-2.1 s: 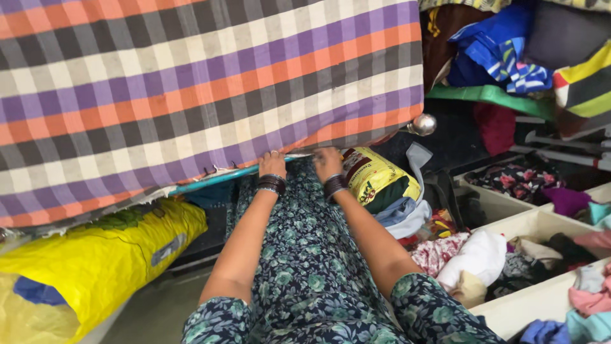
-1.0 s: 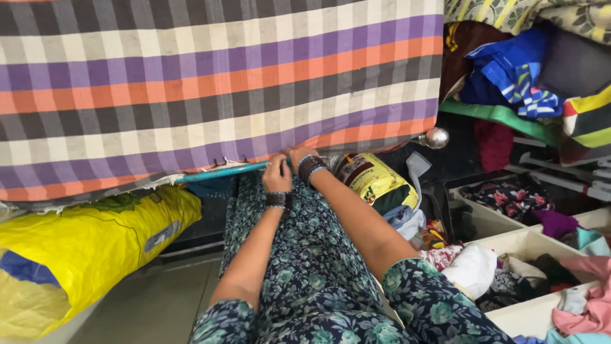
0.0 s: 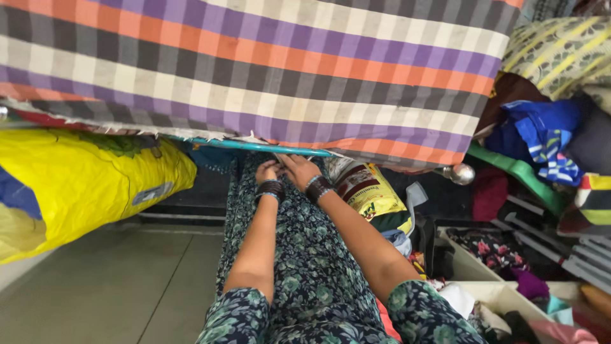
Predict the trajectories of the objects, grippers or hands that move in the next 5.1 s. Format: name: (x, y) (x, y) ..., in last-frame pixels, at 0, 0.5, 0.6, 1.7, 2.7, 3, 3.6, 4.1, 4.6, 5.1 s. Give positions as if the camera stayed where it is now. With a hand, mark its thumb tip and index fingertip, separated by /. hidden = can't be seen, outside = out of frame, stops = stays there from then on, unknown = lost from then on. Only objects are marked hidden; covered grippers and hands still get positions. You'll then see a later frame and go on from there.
purple, orange, grey and white checked bedsheet: (272, 67) (284, 48) (274, 35) (226, 35) (253, 35) (252, 46) (251, 51) (237, 48) (250, 44) (244, 28)
left hand: (275, 161)/(273, 155) (203, 142)/(190, 142) (186, 133)/(168, 134) (128, 129)/(131, 126) (202, 139)/(203, 132) (213, 137)/(213, 134) (219, 136)/(216, 136) (213, 147)/(216, 147) (206, 149)/(207, 148) (122, 113)/(122, 120)
right hand: (288, 174)/(280, 153) (249, 155)/(244, 148) (229, 147)/(221, 136) (189, 140)/(182, 132) (208, 142)/(212, 132) (209, 142)/(211, 132) (218, 140)/(219, 122) (210, 149)/(205, 141) (198, 151)/(207, 140) (172, 140)/(176, 148)

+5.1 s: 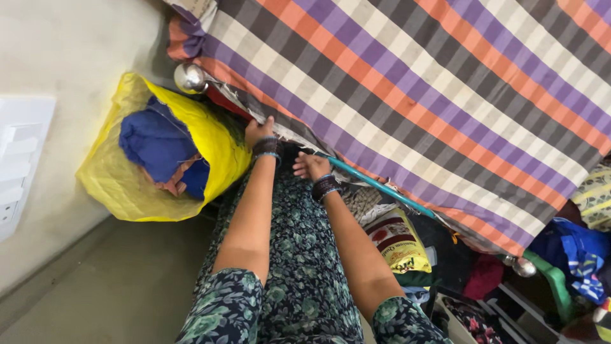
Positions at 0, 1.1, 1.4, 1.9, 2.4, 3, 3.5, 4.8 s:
purple, orange, grey and white checked bedsheet: (420, 96) (413, 75) (414, 73) (422, 83) (421, 83) (423, 85) (428, 79) (438, 54)
left hand: (272, 116)/(264, 119) (220, 102)/(213, 98) (213, 105)/(213, 111) (245, 105)/(229, 107) (267, 120)/(257, 104) (251, 118)/(240, 125) (315, 141)/(315, 138) (442, 184)/(438, 183)
right hand: (302, 154)/(298, 161) (245, 128)/(241, 107) (254, 128)/(251, 122) (301, 141)/(300, 130) (296, 145)/(293, 140) (317, 157)/(314, 148) (360, 156)/(361, 156) (514, 220)/(514, 216)

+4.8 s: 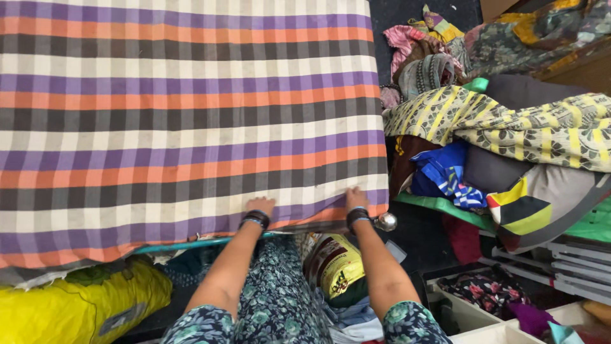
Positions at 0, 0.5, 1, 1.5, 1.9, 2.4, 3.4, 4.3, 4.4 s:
purple, orange, grey and white checked bedsheet: (191, 119) (205, 109) (196, 97) (205, 105) stops
left hand: (270, 203)/(271, 203) (306, 234)/(313, 213) (311, 221)/(312, 192) (352, 173)/(341, 168) (362, 150)/(355, 139) (354, 134)/(349, 118) (330, 107)/(316, 110) (344, 25)/(347, 14) (350, 4)/outside
right hand: (348, 191)/(346, 188) (365, 203)/(363, 204) (353, 219)/(363, 196) (356, 180)/(348, 171) (360, 151)/(351, 132) (352, 137)/(345, 112) (305, 100)/(298, 83) outside outside

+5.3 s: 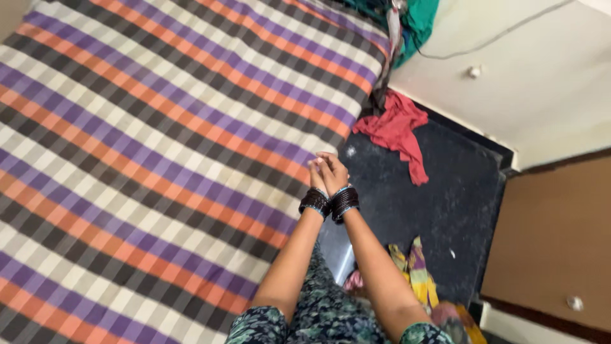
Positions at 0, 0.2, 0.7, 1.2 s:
left hand: (316, 155)/(331, 151) (328, 110)/(338, 110) (315, 71)/(316, 72) (308, 65)/(308, 67)
right hand: (321, 160)/(320, 154) (331, 117)/(330, 114) (328, 55)/(327, 49) (319, 44)/(311, 47)

